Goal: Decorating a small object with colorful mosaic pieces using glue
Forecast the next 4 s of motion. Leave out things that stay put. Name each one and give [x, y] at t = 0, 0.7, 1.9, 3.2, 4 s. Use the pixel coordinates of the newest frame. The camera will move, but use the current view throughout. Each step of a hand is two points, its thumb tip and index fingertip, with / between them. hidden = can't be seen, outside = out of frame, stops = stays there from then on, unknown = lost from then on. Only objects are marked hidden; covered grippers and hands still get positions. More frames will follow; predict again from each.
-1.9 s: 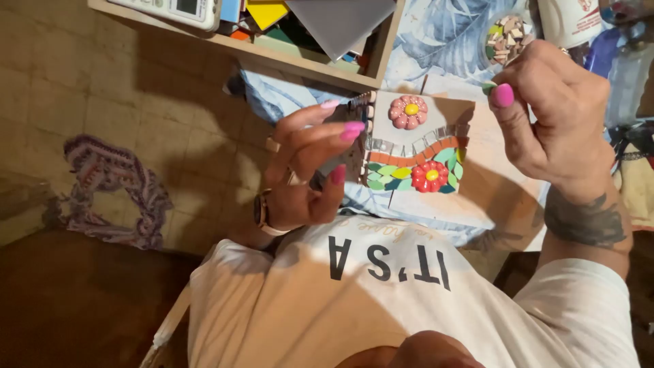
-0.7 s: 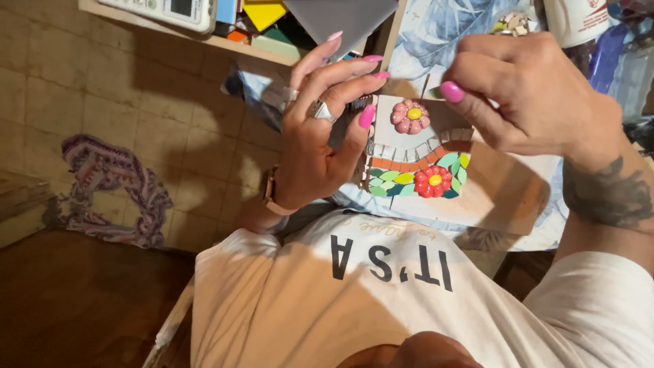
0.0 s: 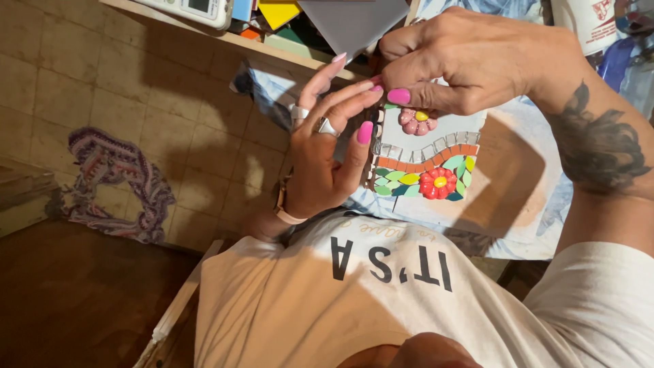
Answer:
left hand: [363, 129]/[378, 95] [359, 168]/[379, 90] [388, 203]/[386, 97] [393, 208]/[389, 107] [392, 200]/[388, 91]
right hand: [403, 100]/[415, 95] [447, 90]/[394, 86] [457, 103]/[399, 91] [460, 108]/[401, 92] [466, 102]/[409, 88]

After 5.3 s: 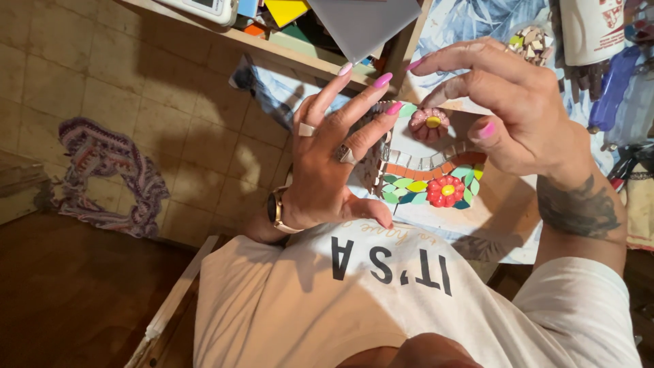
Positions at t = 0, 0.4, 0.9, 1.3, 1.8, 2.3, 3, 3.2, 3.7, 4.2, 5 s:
left hand: [389, 225]/[396, 115] [385, 226]/[398, 118] [381, 225]/[401, 126] [385, 228]/[405, 126] [391, 216]/[403, 100] [395, 221]/[405, 100] [389, 225]/[398, 106] [391, 227]/[401, 111] [389, 219]/[394, 100] [385, 230]/[390, 112] [378, 275]/[384, 156]
right hand: [487, 133]/[431, 104] [477, 132]/[423, 101] [474, 126]/[412, 105] [479, 118]/[414, 102] [485, 112]/[417, 98] [483, 120]/[415, 98] [484, 127]/[414, 101] [485, 132]/[414, 99] [482, 134]/[413, 101] [502, 117]/[424, 95] [494, 151]/[421, 104]

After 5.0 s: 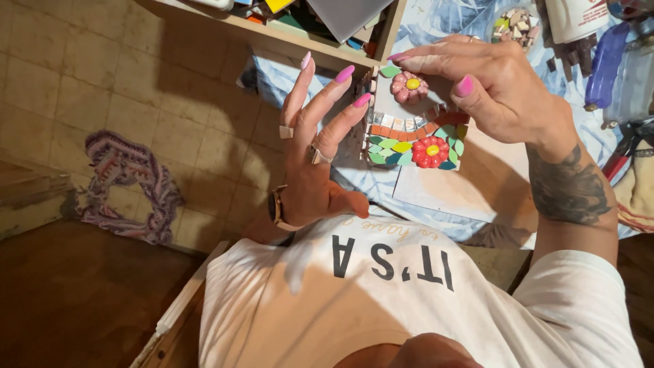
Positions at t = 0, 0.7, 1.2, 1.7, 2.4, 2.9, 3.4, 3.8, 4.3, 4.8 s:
pink ceramic flower: [410, 87] [412, 88] [411, 87] [413, 88] [454, 197] [459, 278] [456, 209] [499, 194] [496, 189] [487, 189]
left hand: [361, 213]/[365, 105] [352, 208]/[354, 103] [349, 226]/[353, 117] [350, 235]/[354, 122] [423, 259]/[412, 191] [446, 310]/[480, 260] [459, 231]/[470, 208] [501, 184]/[535, 167] [465, 189]/[538, 172] [485, 220]/[505, 162]
right hand: [462, 87]/[402, 64] [417, 101]/[408, 68] [414, 110]/[411, 69] [419, 102]/[419, 70] [453, 201]/[488, 231] [463, 282]/[485, 298] [480, 230]/[490, 222] [517, 203]/[510, 172] [508, 194]/[505, 177] [501, 191]/[510, 183]

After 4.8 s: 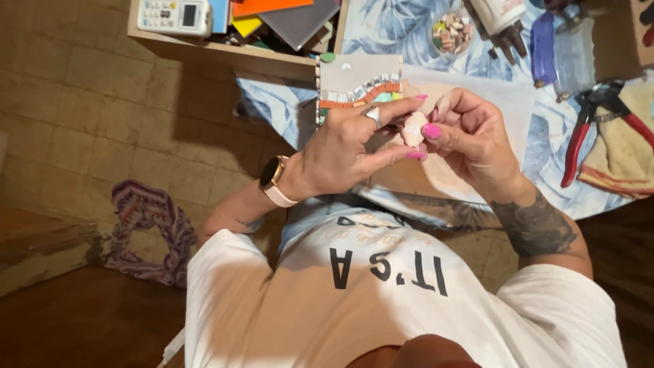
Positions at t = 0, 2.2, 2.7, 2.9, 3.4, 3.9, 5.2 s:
pink ceramic flower: [414, 129] [388, 116] [394, 124] [394, 126] [395, 129] [397, 132] [400, 140]
white glue bottle: [497, 12] [547, 32] [547, 38] [546, 36] [542, 41] [542, 45] hidden
left hand: [417, 156]/[418, 99] [391, 131]/[384, 99] [405, 141]/[390, 105] [407, 146]/[390, 106] [408, 148]/[392, 109] [410, 150]/[394, 115] [413, 161]/[397, 123]
right hand: [428, 131]/[435, 123] [547, 67]/[598, 4] [518, 89]/[586, 35] [514, 85]/[577, 31] [513, 97]/[556, 49] [514, 97]/[562, 91] unknown

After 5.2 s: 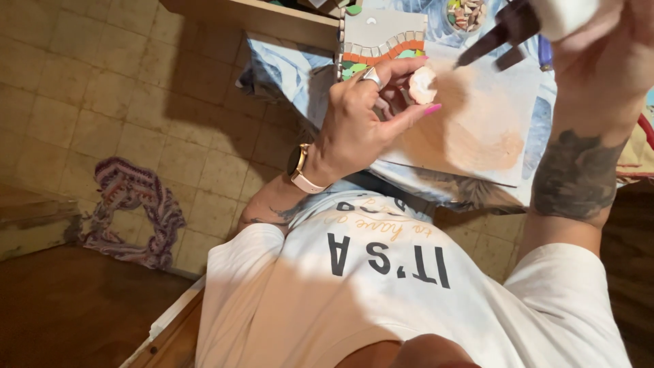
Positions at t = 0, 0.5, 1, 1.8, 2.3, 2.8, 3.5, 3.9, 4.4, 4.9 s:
pink ceramic flower: [423, 85] [435, 126] [406, 91] [394, 81] [415, 122] [424, 145] [378, 3] [370, 9] [372, 13] [372, 14]
left hand: [433, 108]/[422, 64] [435, 158]/[447, 112] [382, 102]/[427, 89] [377, 88]/[388, 85] [400, 147]/[415, 106] [433, 152]/[418, 115] [310, 71]/[296, 39] [309, 42]/[307, 26] [306, 36]/[309, 20] [306, 33]/[311, 19]

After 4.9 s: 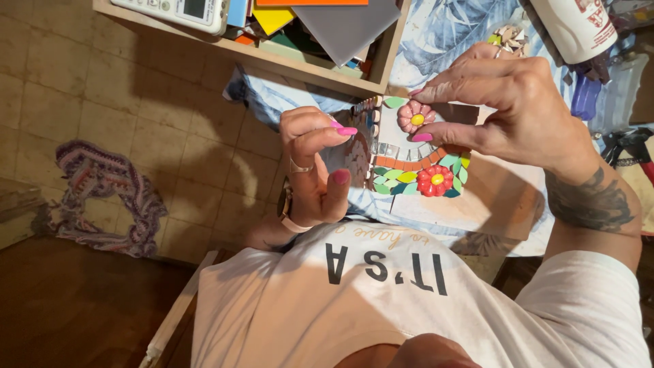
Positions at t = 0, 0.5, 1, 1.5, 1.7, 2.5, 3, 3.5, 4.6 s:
left hand: [343, 168]/[347, 136] [339, 163]/[346, 138] [341, 161]/[346, 136] [337, 162]/[343, 138] [337, 164]/[344, 138] [325, 168]/[337, 138] [331, 168]/[345, 139] [328, 165]/[339, 137] [368, 190]/[380, 96]
right hand: [422, 132]/[418, 94] [420, 139]/[419, 99] [420, 137]/[419, 95] [453, 106]/[443, 93] [443, 128]/[425, 117] [466, 181]/[422, 117] [435, 148]/[422, 123] [440, 131]/[428, 113] [445, 103]/[397, 91]

